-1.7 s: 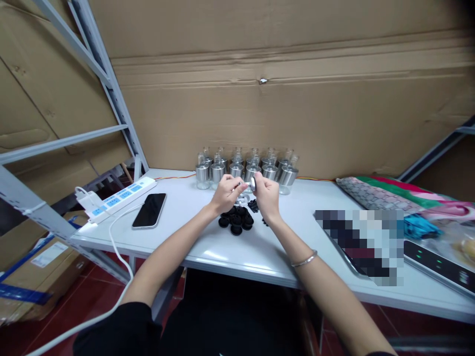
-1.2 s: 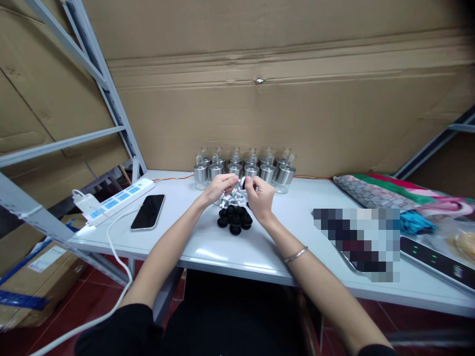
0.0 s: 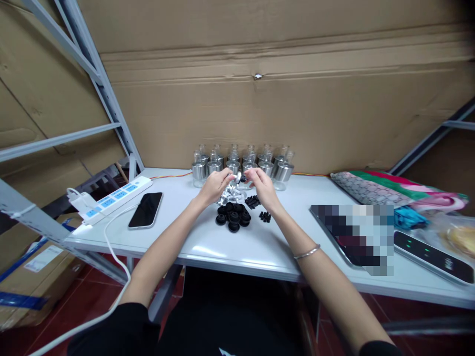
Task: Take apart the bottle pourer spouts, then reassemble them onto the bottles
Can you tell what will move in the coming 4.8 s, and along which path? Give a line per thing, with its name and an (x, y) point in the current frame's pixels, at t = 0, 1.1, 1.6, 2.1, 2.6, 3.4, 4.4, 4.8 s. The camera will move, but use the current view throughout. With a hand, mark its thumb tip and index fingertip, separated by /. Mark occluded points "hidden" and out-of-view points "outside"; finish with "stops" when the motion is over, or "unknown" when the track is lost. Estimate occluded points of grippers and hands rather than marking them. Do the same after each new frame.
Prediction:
silver pourer spout: (237, 177) (229, 180) (226, 181) (226, 174) (234, 180) (230, 179) (233, 172) (232, 175)
black round pourer stopper: (243, 178) (234, 182) (232, 184) (233, 173) (239, 182) (236, 182) (239, 175) (238, 177)
left hand: (234, 175)/(233, 181) (229, 172)/(217, 183) (231, 169)/(216, 184) (225, 163)/(220, 180) (233, 172)/(226, 186) (229, 169)/(222, 188) (230, 171)/(229, 176) (230, 172)/(229, 181)
right hand: (248, 172)/(245, 175) (234, 186)/(233, 183) (235, 189)/(231, 188) (245, 174)/(240, 184) (240, 179)/(238, 187) (237, 185)/(239, 183) (242, 180)/(241, 181) (241, 179)/(242, 183)

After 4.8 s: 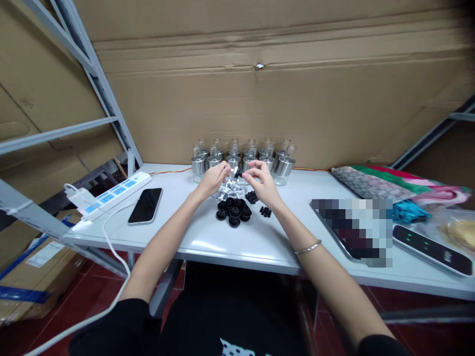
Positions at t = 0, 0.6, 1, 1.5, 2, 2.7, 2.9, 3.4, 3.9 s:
silver pourer spout: (233, 170) (234, 168) (238, 172) (225, 165) (224, 177) (222, 183) hidden hidden hidden
black round pourer stopper: (239, 172) (242, 170) (243, 175) (247, 174) (245, 174) (235, 188) (233, 196) (232, 201) (231, 201)
left hand: (231, 167)/(229, 176) (232, 167)/(229, 175) (235, 171)/(233, 172) (220, 161)/(219, 173) (222, 177)/(224, 176) (223, 187)/(222, 182) stops
right hand: (242, 174)/(243, 178) (248, 171)/(242, 177) (246, 174)/(242, 179) (243, 178)/(248, 173) (245, 176)/(245, 171) (238, 189)/(236, 184) (238, 197)/(231, 194) (236, 195)/(232, 199) (233, 200)/(231, 199)

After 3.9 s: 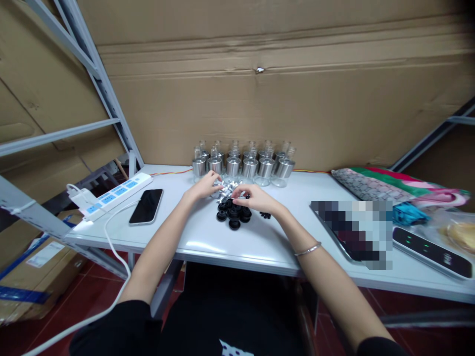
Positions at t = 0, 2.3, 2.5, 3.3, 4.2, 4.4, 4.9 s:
left hand: (223, 187)/(222, 183) (200, 165)/(195, 158) (197, 163)/(188, 158) (214, 181)/(216, 185) (224, 182)/(220, 184) stops

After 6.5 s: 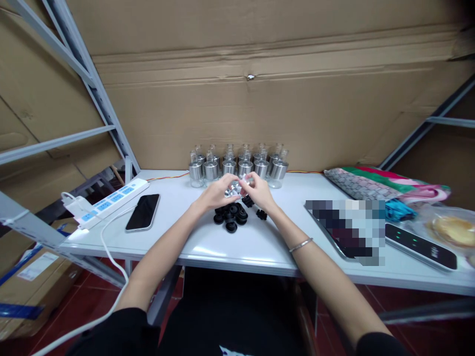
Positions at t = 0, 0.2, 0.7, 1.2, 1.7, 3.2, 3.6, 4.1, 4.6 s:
silver pourer spout: (239, 182) (240, 183) (239, 186) (241, 191) (237, 183) (242, 179) (241, 180) (242, 180) (245, 182)
right hand: (239, 182)/(245, 182) (240, 177)/(245, 181) (239, 179)/(239, 188) (240, 178)/(245, 191) (259, 205)/(258, 204) (257, 209)/(251, 209) (256, 208)/(251, 209) (257, 212)/(252, 210) (251, 192)/(254, 193)

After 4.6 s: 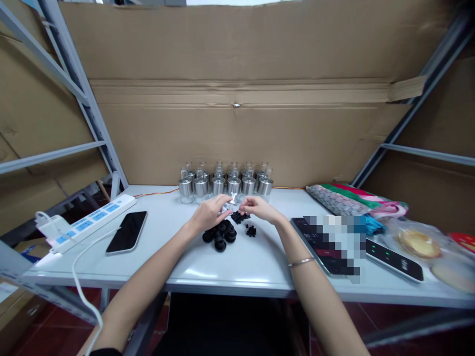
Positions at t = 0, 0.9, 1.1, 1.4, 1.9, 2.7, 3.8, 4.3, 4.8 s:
silver pourer spout: (233, 200) (235, 199) (235, 199) (235, 200) (235, 199) (244, 198) (233, 206) (240, 202) (240, 201)
small black spout tip cap: (241, 203) (240, 196) (239, 197) (238, 197) (242, 194) (248, 189) hidden hidden hidden
black round pourer stopper: hidden hidden hidden hidden hidden hidden (221, 212) (230, 208) (233, 210)
left hand: (232, 211)/(233, 201) (232, 213)/(235, 203) (232, 213)/(236, 204) (234, 215)/(236, 205) (233, 214)/(235, 203) (231, 223)/(215, 221) (223, 201)/(222, 210) (225, 205)/(228, 207) (227, 211)/(229, 211)
right hand: (239, 210)/(242, 210) (242, 192)/(242, 195) (241, 192)/(242, 195) (240, 194)/(241, 196) (239, 187)/(232, 199) (248, 185)/(242, 192) (234, 195)/(229, 202) (242, 186)/(236, 195) (242, 186)/(236, 195)

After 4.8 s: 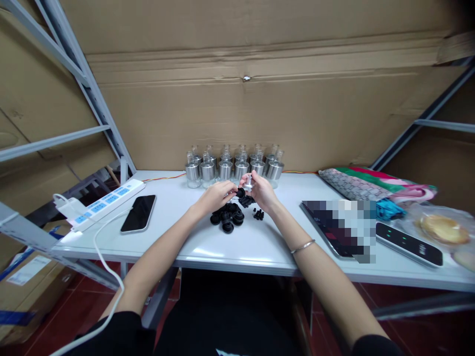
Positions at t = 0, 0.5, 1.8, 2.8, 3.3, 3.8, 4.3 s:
silver pourer spout: (249, 184) (246, 183) (244, 179) (241, 179) (235, 178) (232, 194) (232, 198)
black round pourer stopper: (240, 193) (240, 191) (239, 184) (235, 184) (235, 183) (232, 189) (232, 192)
left hand: (235, 194)/(236, 194) (235, 195)/(241, 194) (236, 189)/(242, 173) (232, 187)/(239, 178) (234, 190)/(233, 178) (232, 193)/(227, 196) (229, 197)/(228, 202)
right hand: (251, 169)/(244, 178) (250, 169)/(243, 178) (250, 170)/(246, 178) (244, 176)/(245, 175) (235, 188)/(235, 180) (234, 194)/(233, 186) (232, 198)/(233, 191)

